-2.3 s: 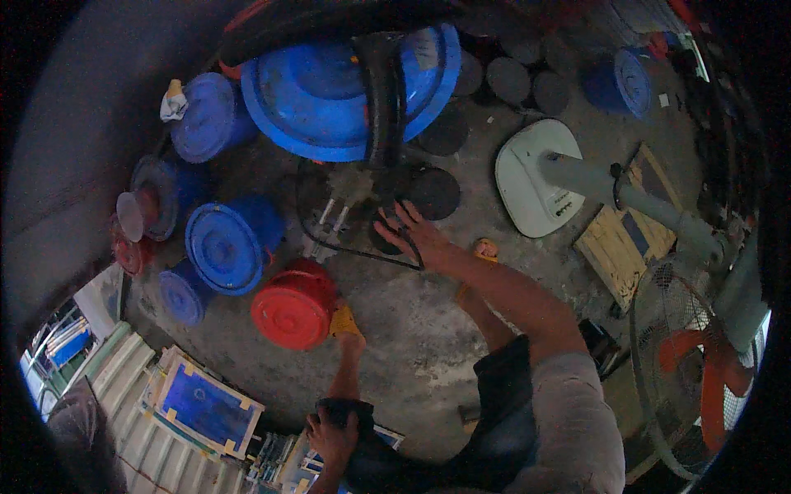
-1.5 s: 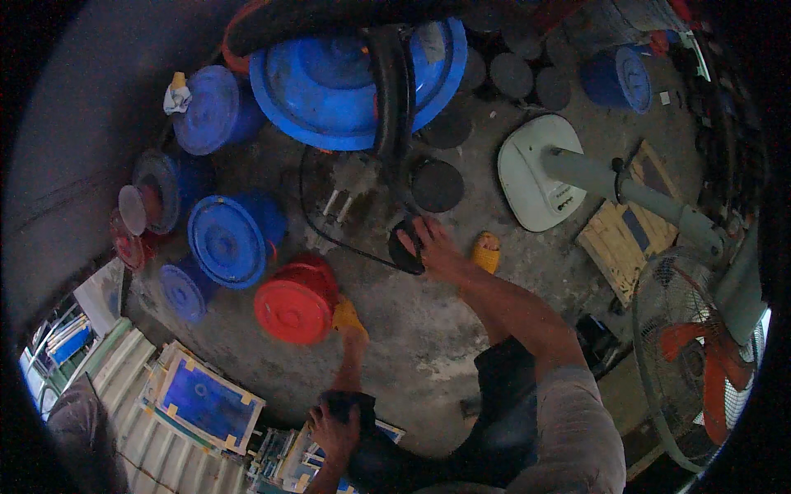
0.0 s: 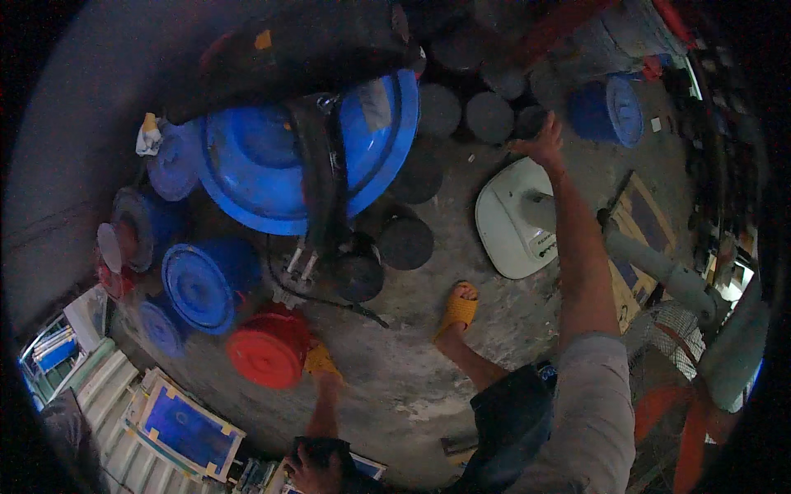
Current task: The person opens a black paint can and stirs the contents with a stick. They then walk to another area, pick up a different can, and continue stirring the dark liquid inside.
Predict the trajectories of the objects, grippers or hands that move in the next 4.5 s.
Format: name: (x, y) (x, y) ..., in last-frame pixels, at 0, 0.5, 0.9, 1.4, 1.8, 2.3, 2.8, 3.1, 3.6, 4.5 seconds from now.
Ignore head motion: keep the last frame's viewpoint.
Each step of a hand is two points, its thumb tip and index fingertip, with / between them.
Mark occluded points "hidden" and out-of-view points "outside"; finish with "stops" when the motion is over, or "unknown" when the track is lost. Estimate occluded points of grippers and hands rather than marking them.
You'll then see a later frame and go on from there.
left hand: (339, 457)/(300, 442) (337, 454)/(301, 439) (336, 457)/(304, 441) (334, 455)/(301, 441) (331, 455)/(302, 439) (328, 456)/(300, 439) (312, 429)/(277, 404) (277, 431)/(255, 401) (204, 393)/(197, 369) outside/(443, 480)
right hand: (509, 142)/(553, 109) (512, 140)/(548, 116) (471, 136)/(503, 95) (471, 150)/(497, 104) (407, 134)/(437, 82) (419, 125)/(460, 90) (332, 424)/(357, 382) (419, 466)/(428, 439) outside (485, 490)/(492, 481)

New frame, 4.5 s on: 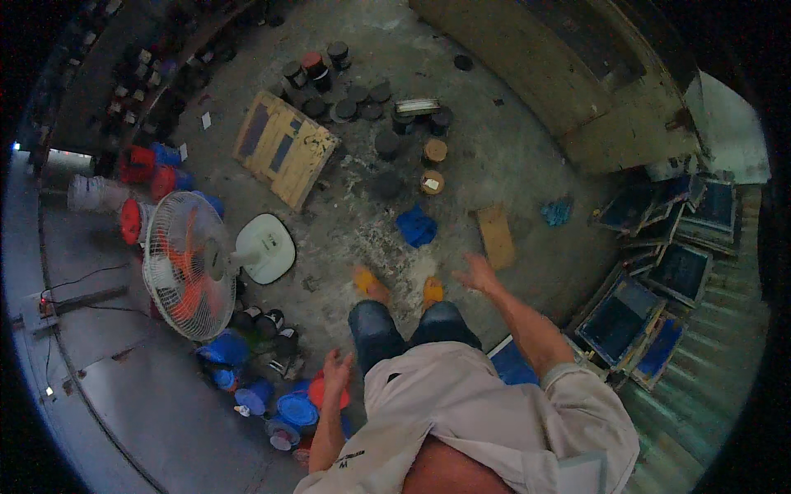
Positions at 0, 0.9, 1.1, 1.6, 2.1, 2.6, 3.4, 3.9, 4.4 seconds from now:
left hand: (350, 353)/(337, 347) (387, 290)/(369, 297) (386, 286)/(368, 294) (382, 281)/(366, 290) stops
right hand: (454, 276)/(465, 256) (401, 209)/(385, 186) (397, 204)/(378, 190) (388, 202)/(373, 176) (386, 161)/(385, 136) (390, 155)/(397, 126) (425, 162)/(436, 137) (426, 198)/(448, 178) (419, 196)/(440, 174)

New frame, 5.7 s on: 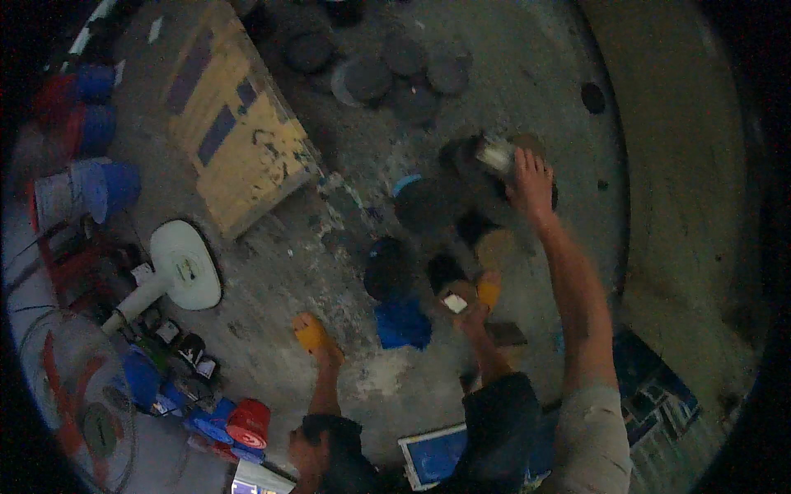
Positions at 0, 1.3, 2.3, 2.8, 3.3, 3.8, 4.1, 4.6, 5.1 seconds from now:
stack of ink-stained cards: (504, 158) (459, 232) stops
left hand: (328, 434)/(302, 427) (325, 434)/(300, 430) (329, 427)/(302, 419) outside/(351, 491) (290, 443)/(273, 424) (463, 451)/(429, 441) (585, 389)/(545, 377) (586, 286)/(549, 291) (578, 24)/(541, 47)
right hand: (511, 189)/(518, 148) (512, 198)/(554, 177) (518, 209)/(555, 185) (555, 345)/(581, 315) (577, 408)/(594, 382) (623, 361)/(626, 341) (697, 280)/(694, 262) (747, 149)/(737, 124) unknown

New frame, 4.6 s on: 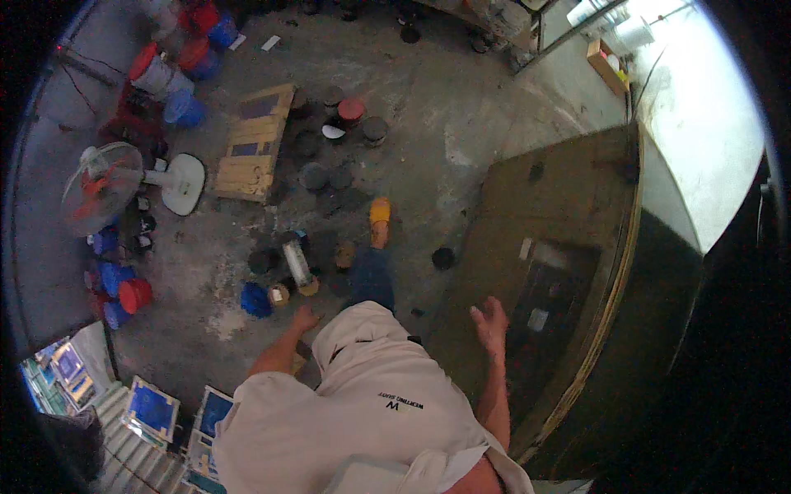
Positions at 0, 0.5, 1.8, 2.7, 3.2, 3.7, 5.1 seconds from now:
left hand: (326, 316)/(314, 312) (348, 206)/(338, 208) (481, 170)/(470, 196) (376, 136)/(368, 154) (344, 140)/(333, 157) (325, 148)/(319, 165) (329, 139)/(322, 155)
right hand: (473, 310)/(489, 299) (459, 151)/(463, 135) (386, 114)/(376, 109) (334, 114)/(322, 94) (330, 110)/(315, 92) (344, 113)/(314, 109) (377, 128)/(369, 145)

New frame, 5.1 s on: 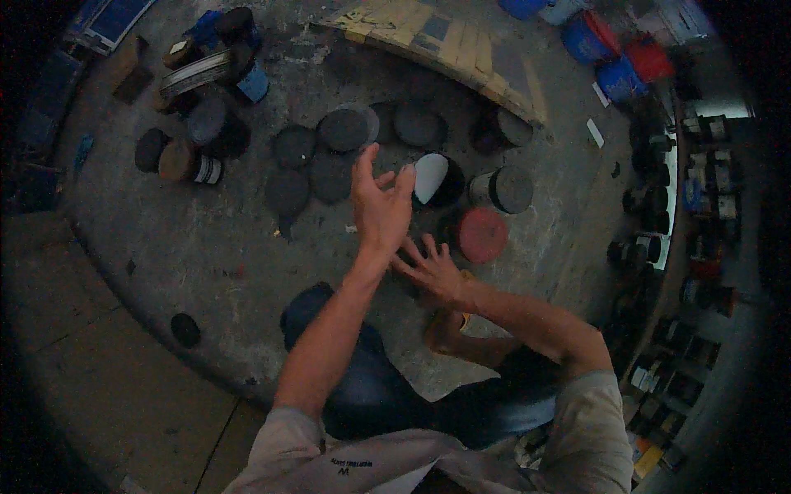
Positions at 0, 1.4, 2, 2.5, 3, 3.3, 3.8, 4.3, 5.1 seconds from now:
tape-covered printing screen: (445, 43) (441, 49) (443, 18) (435, 10) (439, 28) (438, 46) (441, 58) (432, 58) (432, 58)
left hand: (410, 167)/(376, 146) (395, 175)/(362, 152) (515, 31)/(494, 39) (496, 20)/(475, 27) (488, 61)/(480, 67) (483, 101)/(476, 105) (477, 122)/(472, 130) (438, 109)/(435, 115) (332, 183)/(331, 179)
right hand: (421, 280)/(388, 257) (545, 113)/(541, 115) (539, 68)/(540, 68) (487, 148)/(521, 107) (473, 153)/(512, 111) (497, 156)/(529, 135) (507, 145)/(518, 145) (520, 125)/(534, 122) (438, 181)/(424, 166)

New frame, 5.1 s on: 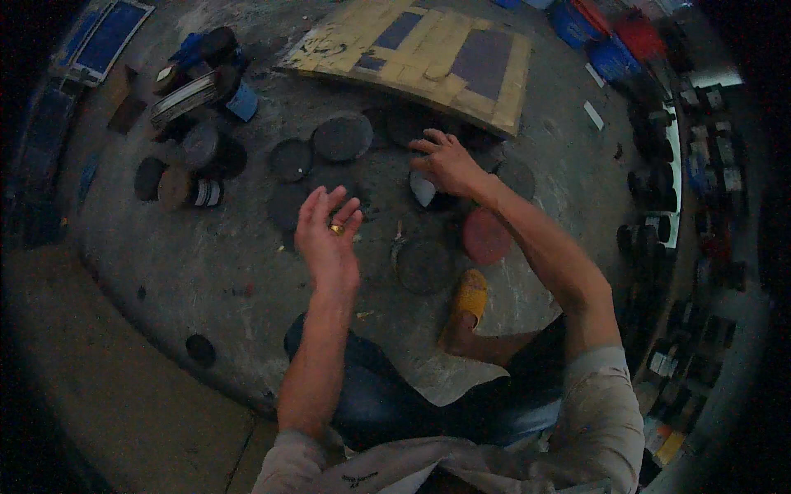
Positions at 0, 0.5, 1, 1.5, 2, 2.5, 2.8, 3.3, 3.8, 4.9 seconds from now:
open black paint can: (434, 189) (434, 189) (425, 185) (426, 163) (476, 191) (478, 197) (477, 205) (426, 209) (430, 194) (464, 200)
white blue-stained plastic lid: (423, 188) (423, 188) (431, 178) (440, 156) (482, 173) (502, 193) (508, 210) (593, 181) (602, 160) (496, 201)
left hand: (321, 194)/(321, 189) (371, 195)/(364, 184) (411, 202)/(393, 177) (424, 205)/(395, 153) (480, 248)/(441, 150) (463, 217)/(444, 169) (461, 224)/(436, 167) (398, 203)/(349, 158) (436, 238)/(363, 164) (442, 230)/(439, 172)
right hand: (432, 179)/(416, 166) (433, 173)/(411, 161) (431, 215)/(443, 144) (435, 195)/(459, 121) (479, 248)/(504, 129) (489, 235)/(511, 218) (507, 222)/(515, 225) (620, 223)/(621, 229) (616, 205)/(627, 204) (481, 242)/(485, 225)

